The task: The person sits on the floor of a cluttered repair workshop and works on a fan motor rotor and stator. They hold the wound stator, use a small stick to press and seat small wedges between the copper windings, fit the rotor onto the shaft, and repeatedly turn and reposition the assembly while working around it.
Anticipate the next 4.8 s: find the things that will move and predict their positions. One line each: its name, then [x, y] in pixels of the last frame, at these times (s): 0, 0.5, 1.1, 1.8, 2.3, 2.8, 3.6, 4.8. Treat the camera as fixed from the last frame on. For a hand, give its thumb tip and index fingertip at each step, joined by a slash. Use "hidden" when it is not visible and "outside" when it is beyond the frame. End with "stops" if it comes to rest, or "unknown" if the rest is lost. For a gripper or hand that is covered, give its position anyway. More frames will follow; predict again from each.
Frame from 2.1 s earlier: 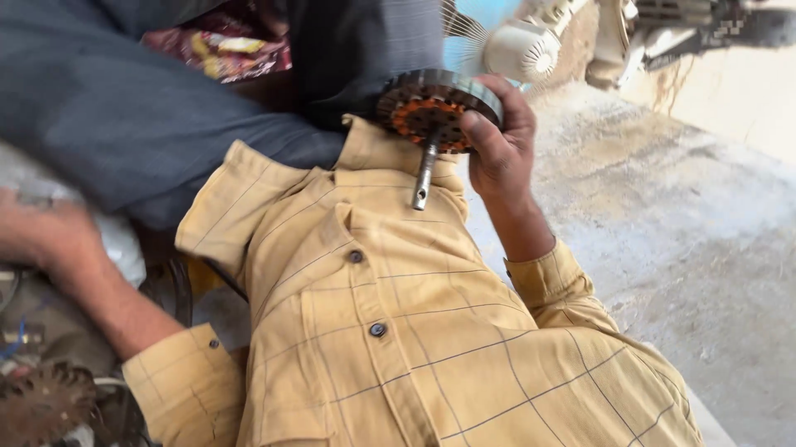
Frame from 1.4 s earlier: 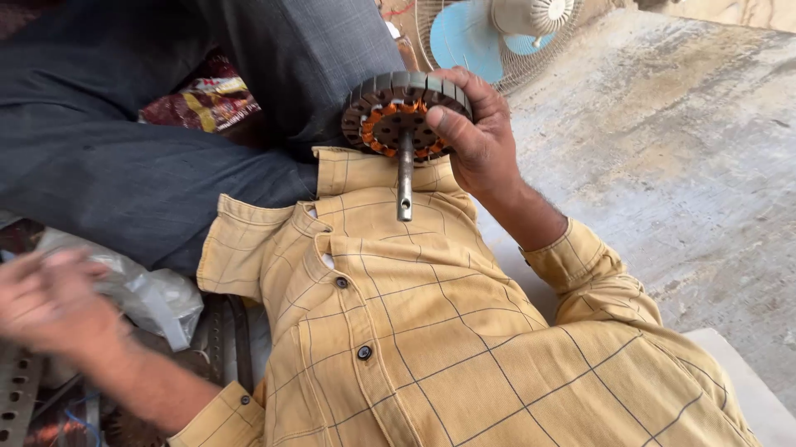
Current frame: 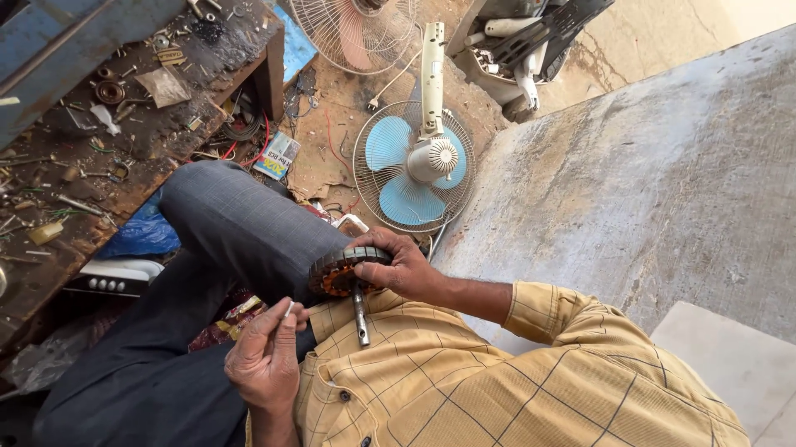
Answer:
copper-wound fan stator with shaft: [351, 271] [349, 271] [346, 277] [347, 280] [358, 276] [346, 282] [352, 262] [297, 263]
small white insulation wedge: [290, 308] [308, 297] [334, 283] [340, 282] hidden hidden hidden hidden
left hand: [293, 313]/[286, 299] [328, 294]/[330, 283] [334, 293]/[328, 283] [338, 292]/[339, 283] [348, 293]/[329, 272] [342, 283]/[327, 272] [305, 288]/[295, 257] [316, 294]/[304, 272]
right hand: [360, 271]/[350, 258] [357, 273]/[350, 255] [358, 284]/[348, 264] [357, 288]/[352, 269] [358, 289]/[353, 268] [358, 285]/[353, 265] [362, 254]/[352, 229] [334, 206]/[265, 232]

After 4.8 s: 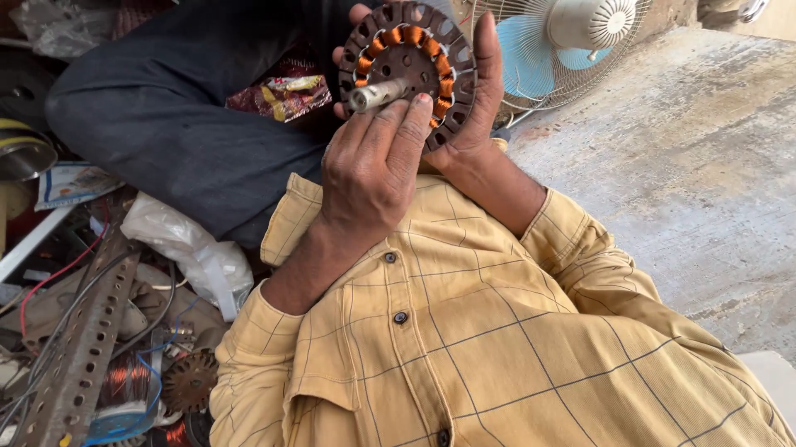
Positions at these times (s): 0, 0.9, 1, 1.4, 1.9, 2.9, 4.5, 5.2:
copper-wound fan stator with shaft: [407, 77] [429, 82] [426, 82] [430, 88] [428, 100] [426, 75] outside outside
left hand: [416, 132]/[420, 98] [413, 135]/[415, 120] [419, 136]/[416, 124] [372, 106]/[360, 83] [409, 99]/[395, 74] [429, 157]/[403, 89] [432, 74]/outside unknown
right hand: [496, 20]/[390, 7] [513, 9]/[418, 13] [514, 11]/[423, 17] [512, 17]/[404, 13] [514, 48]/[408, 37] [523, 5]/outside [461, 12]/outside [449, 48]/outside

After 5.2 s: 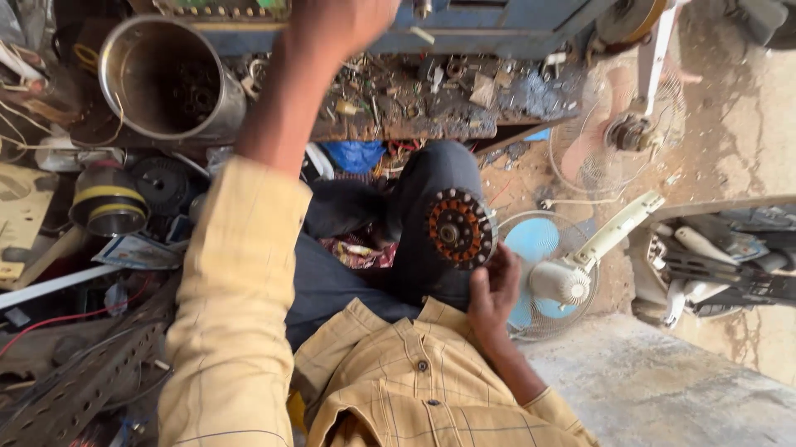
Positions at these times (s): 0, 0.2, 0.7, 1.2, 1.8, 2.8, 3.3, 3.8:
right hand: [482, 269]/[500, 242] [465, 269]/[490, 240] [466, 262]/[483, 234] [495, 275]/[501, 242] [539, 286]/[563, 244] [354, 266]/[349, 239] stops

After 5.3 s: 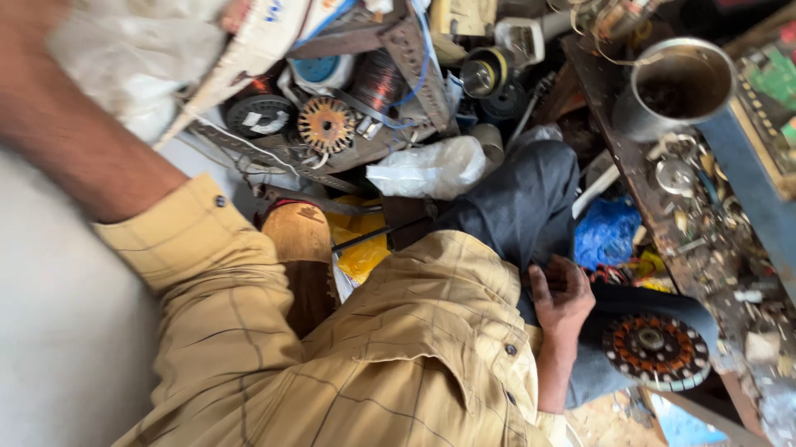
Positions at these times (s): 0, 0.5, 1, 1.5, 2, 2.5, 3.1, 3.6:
small white insulation wedge: hidden hidden hidden hidden hidden hidden [527, 139] [589, 238]
thin copper wire strand: hidden hidden hidden hidden hidden [432, 20] [487, 114] [511, 154]
right hand: [535, 267]/[553, 258] [531, 280]/[554, 267] [530, 280]/[554, 268] [528, 281]/[552, 271] [544, 250]/[552, 236] [578, 53]/[517, 49] [559, 112]/[533, 107] [606, 222]/[599, 218]

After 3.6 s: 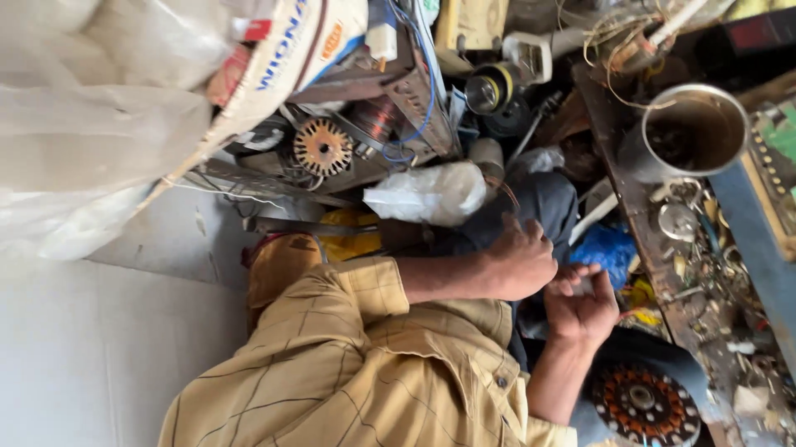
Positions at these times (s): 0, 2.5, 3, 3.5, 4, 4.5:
small white insulation wedge: [585, 286] outside outside outside outside outside
right hand: [603, 269]/[597, 267] outside outside/[561, 436] outside outside outside

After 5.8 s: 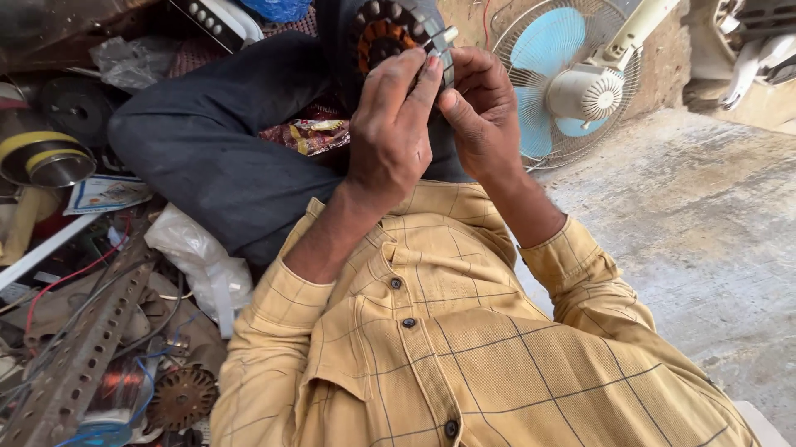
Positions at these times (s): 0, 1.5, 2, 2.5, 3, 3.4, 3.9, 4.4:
copper-wound fan stator with shaft: [400, 50] [407, 70] [407, 70] [407, 70] [407, 70] [408, 56] [397, 49] [405, 48]
small white insulation wedge: hidden hidden [447, 125] [443, 123] [445, 147] [438, 88] [427, 66] [431, 56]
left hand: [424, 88]/[431, 55] outside [447, 134]/[446, 119] [444, 131]/[442, 128] [440, 157]/[437, 148] [430, 85]/[432, 74] [419, 72]/[420, 59] [423, 81]/[427, 65]
right hand: [447, 100]/[455, 56] [476, 111]/[488, 86] [453, 129]/[449, 121] [449, 136]/[452, 127] [454, 158]/[460, 146] [440, 109]/[451, 71] [425, 106]/[428, 61] [439, 103]/[442, 58]

